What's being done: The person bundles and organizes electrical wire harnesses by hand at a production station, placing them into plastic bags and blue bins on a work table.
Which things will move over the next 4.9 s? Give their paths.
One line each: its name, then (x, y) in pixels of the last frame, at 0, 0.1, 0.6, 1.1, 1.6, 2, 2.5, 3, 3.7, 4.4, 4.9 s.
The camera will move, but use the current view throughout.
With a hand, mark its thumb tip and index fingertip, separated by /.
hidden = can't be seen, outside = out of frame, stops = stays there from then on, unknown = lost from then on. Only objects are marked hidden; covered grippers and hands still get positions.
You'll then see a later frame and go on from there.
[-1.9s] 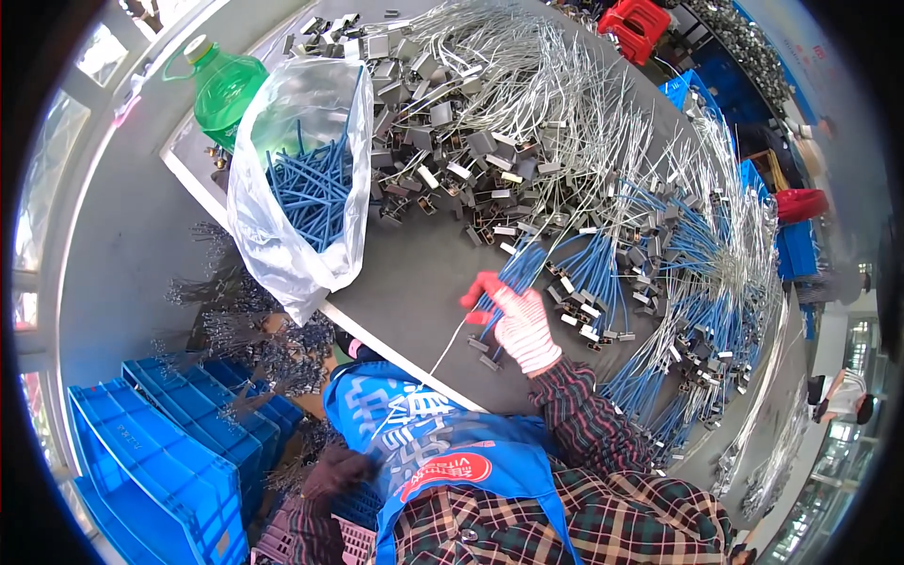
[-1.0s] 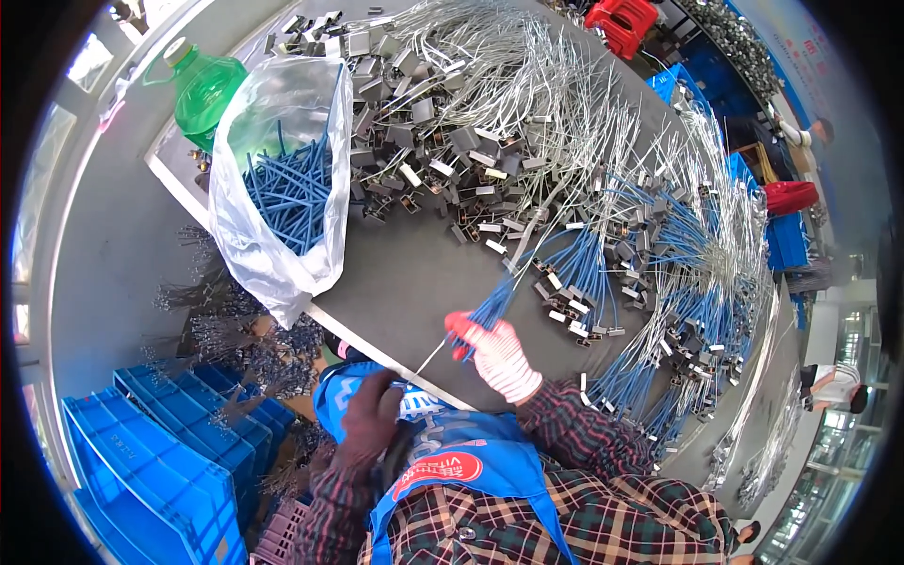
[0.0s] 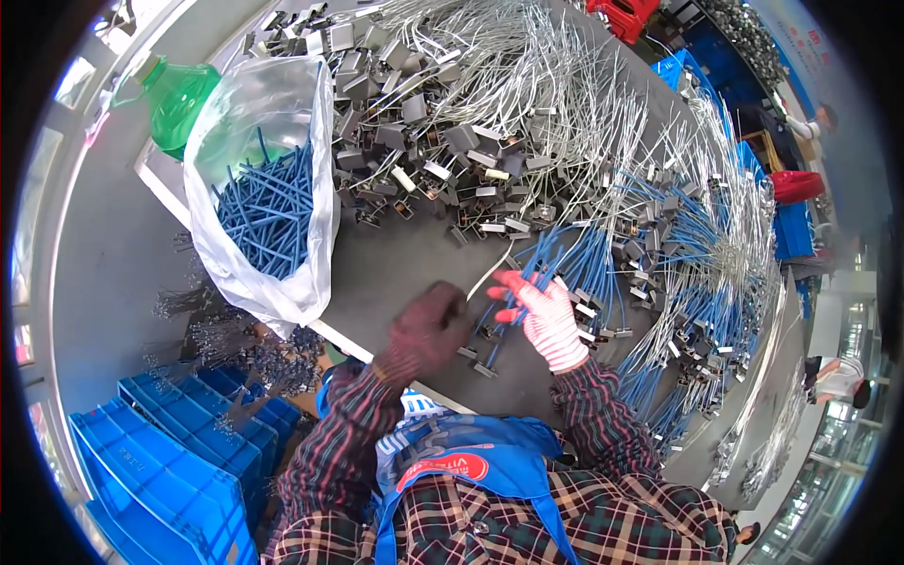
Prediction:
small bunch of blue sleeves: (528, 274) (518, 282) (528, 271) (564, 252) (595, 260) (511, 322) (537, 339) (469, 427) (571, 256) (515, 287) (581, 230)
wire lead with metal terminal: (489, 274) (467, 304) (461, 331) (485, 326) (502, 321) (482, 320) (512, 287) hidden hidden hidden (496, 306)
wire lead with metal terminal: hidden hidden hidden hidden hidden hidden hidden hidden (527, 231) (478, 299) (473, 314)
left hand: (462, 316)/(455, 307) (452, 347)/(447, 341) (344, 482)/(341, 484) (330, 458)/(330, 464) (328, 442)/(331, 449) (388, 407)/(389, 407) (504, 341)/(490, 312) (549, 224)/(528, 212) (511, 268)/(494, 242) (446, 373)/(441, 367) (349, 460)/(356, 466)
right hand: (519, 281)/(508, 274) (503, 289)/(490, 282) (519, 271)/(504, 264) (554, 252)/(541, 245) (589, 249)/(576, 243) (490, 333)/(480, 328) (522, 355)/(510, 363) (502, 431)/(492, 433) (550, 257)/(537, 252) (505, 283)/(484, 280) (561, 224)/(543, 216)

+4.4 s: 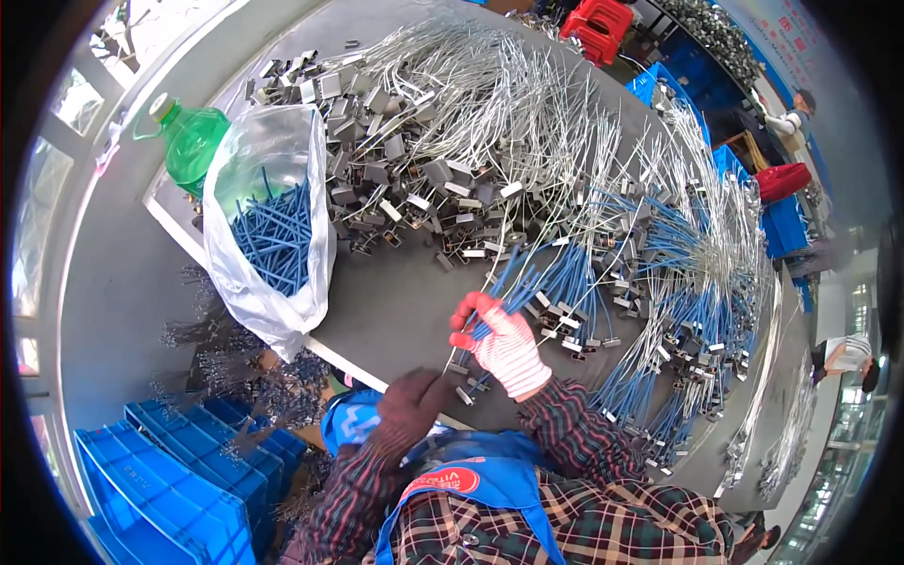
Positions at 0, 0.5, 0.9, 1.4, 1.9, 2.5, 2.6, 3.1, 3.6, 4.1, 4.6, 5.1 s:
small bunch of blue sleeves: (504, 302) (561, 246) (572, 244) (563, 296) (577, 259) (573, 224) (572, 234) (553, 294) (613, 234) (572, 250) (701, 182) (569, 259)
wire lead with metal terminal: (472, 316) (468, 330) (473, 335) (482, 385) (498, 370) (508, 342) (516, 343) (526, 358) (498, 350) (495, 334) (494, 336) (502, 321)
left hand: (444, 387)/(440, 383) (355, 477)/(361, 484) (346, 474)/(347, 478) (392, 425)/(394, 432) (423, 424)/(427, 425) (444, 421)/(450, 415) (457, 406)/(465, 402) (445, 411)/(455, 402) (406, 437)/(413, 433) (446, 389)/(453, 397) (448, 393)/(446, 390) (495, 260)/(494, 242)
right hand: (494, 299)/(475, 298) (541, 241)/(526, 236) (557, 237)/(545, 233) (537, 300)/(528, 299) (566, 269)/(546, 272) (564, 217)/(544, 216) (562, 229)/(543, 229) (554, 293)/(525, 287) (596, 228)/(581, 221) (560, 250)/(542, 244) (680, 178)/(672, 184) (567, 266)/(550, 266)

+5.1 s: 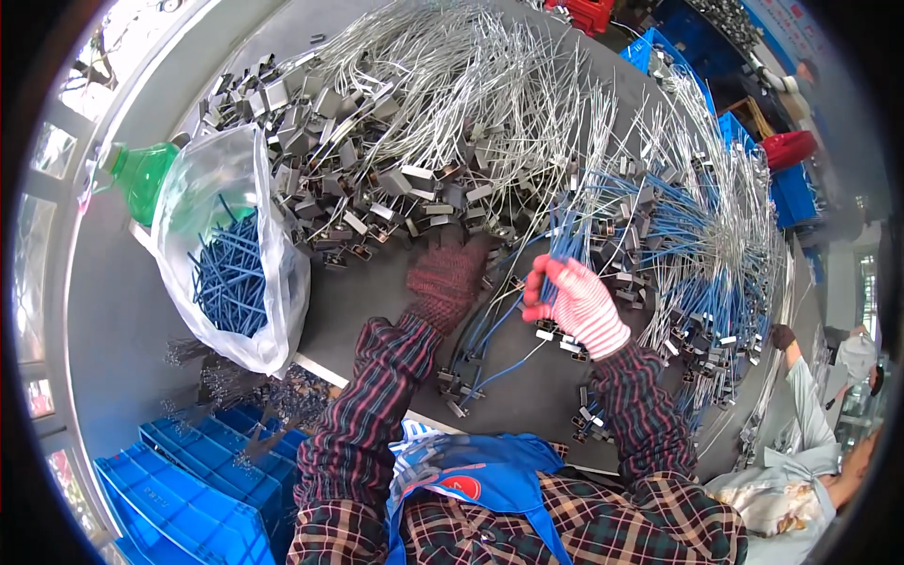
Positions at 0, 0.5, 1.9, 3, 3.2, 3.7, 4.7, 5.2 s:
small bunch of blue sleeves: (561, 254) (511, 273) (567, 197) (434, 382) (445, 364) (507, 270) (606, 156) (410, 318)
wire lead with metal terminal: hidden (449, 293) (451, 329) (435, 325) (438, 313) (454, 349) (461, 336) (461, 336)
left hand: (479, 259)/(477, 239) (458, 342)/(451, 345) (364, 483)/(369, 467) (419, 438)/(421, 421) (413, 429)/(420, 419) (423, 415)/(434, 416) (402, 244)/(377, 210) (398, 408)/(397, 417)
right hand: (559, 262)/(540, 262) (505, 281)/(490, 279) (551, 197)/(539, 191) (413, 397)/(415, 398) (436, 373)/(427, 374) (495, 284)/(483, 289) (597, 158)/(587, 154) (402, 342)/(386, 340)

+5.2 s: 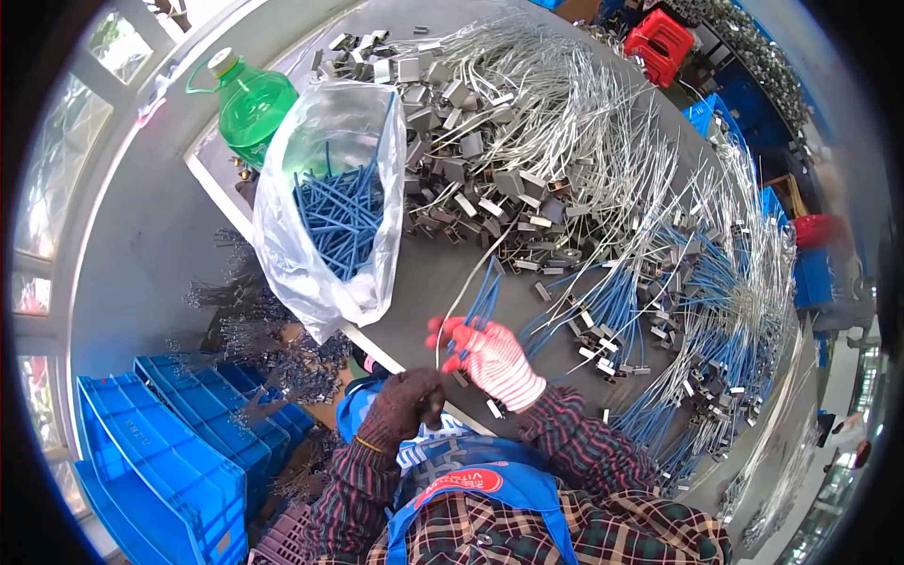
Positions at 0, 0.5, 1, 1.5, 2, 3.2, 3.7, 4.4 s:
small bunch of blue sleeves: (477, 309) (572, 249) (572, 259) (504, 358) (538, 348) (524, 354) (547, 334) (462, 302)
wire lead with metal terminal: (468, 281) (478, 326) (483, 333) (530, 331) (511, 342) hidden hidden hidden
left hand: (440, 395)/(436, 403) (350, 472)/(348, 474) (350, 454)/(348, 460) (478, 371)/(462, 339) (470, 343)/(460, 320) (485, 409)/(486, 392) (476, 253)/(465, 233) (433, 369)/(441, 364)
right hand: (466, 330)/(448, 326) (552, 253)/(541, 246) (557, 268)/(541, 264) (489, 365)/(478, 365) (534, 348)/(522, 357) (520, 361)/(509, 365) (534, 346)/(521, 341) (452, 324)/(443, 324)

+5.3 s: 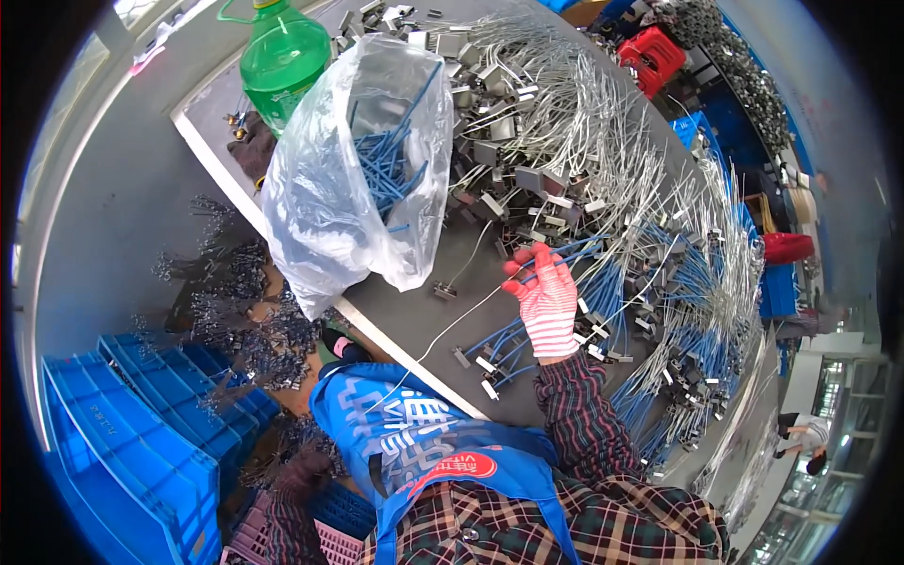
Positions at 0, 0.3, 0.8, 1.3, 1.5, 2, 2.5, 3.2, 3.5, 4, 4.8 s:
clear plastic bag of blue sleeves: (357, 172) (357, 172) (357, 172) (357, 172) (357, 172) (357, 172) (357, 172) (357, 172) (357, 172) (346, 191) (369, 194)
small bunch of blue sleeves: (561, 256) (565, 266) (485, 336) (510, 304) (534, 283) (471, 307) (575, 258) hidden hidden hidden hidden
wire lead with metal terminal: (460, 318) (467, 330) (518, 316) hidden hidden hidden hidden hidden hidden hidden hidden
wire lead with metal terminal: (472, 256) (472, 256) (472, 256) (478, 247) (467, 256) (463, 304) (484, 323) (477, 347) (525, 322) (503, 303) (503, 303)
left hand: (322, 469)/(324, 471) (328, 448)/(333, 457) (473, 345)/(462, 325) (465, 288)/(457, 269) (456, 317)/(461, 308) (389, 429)/(383, 434) (333, 482)/(334, 476) (362, 424)/(360, 433) (466, 349)/(459, 331) (477, 338)/(463, 311) (384, 289)/(386, 281)
right hand: (546, 255)/(534, 248) (550, 271)/(536, 267) (479, 361)/(474, 369) (522, 324)/(508, 331) (528, 314)/(513, 299) (471, 321)/(450, 318) (565, 261)/(553, 251) (513, 311)/(505, 310) (471, 360)/(466, 367) (411, 175)/(384, 152) (370, 239)/(342, 214)

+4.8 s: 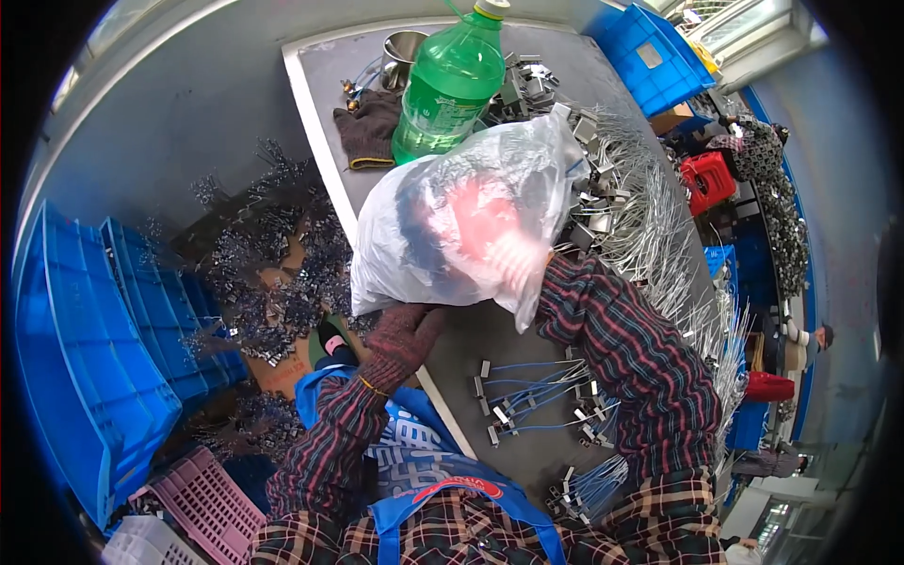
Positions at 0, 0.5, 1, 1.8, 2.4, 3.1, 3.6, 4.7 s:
clear plastic bag of blue sleeves: (459, 226) (461, 227) (455, 228) (447, 221) (441, 228) (451, 218) (453, 216) (460, 216)
large bunch of blue sleeves: hidden hidden hidden hidden hidden (515, 169) (545, 176) (578, 164)
right hand: (449, 268)/(435, 235) (463, 219)/(455, 184) (505, 210)/(490, 164) (517, 236)/(502, 172) (464, 233)/(450, 179) (495, 196)/(501, 153) (522, 179)/(533, 144) (606, 130)/(592, 119)

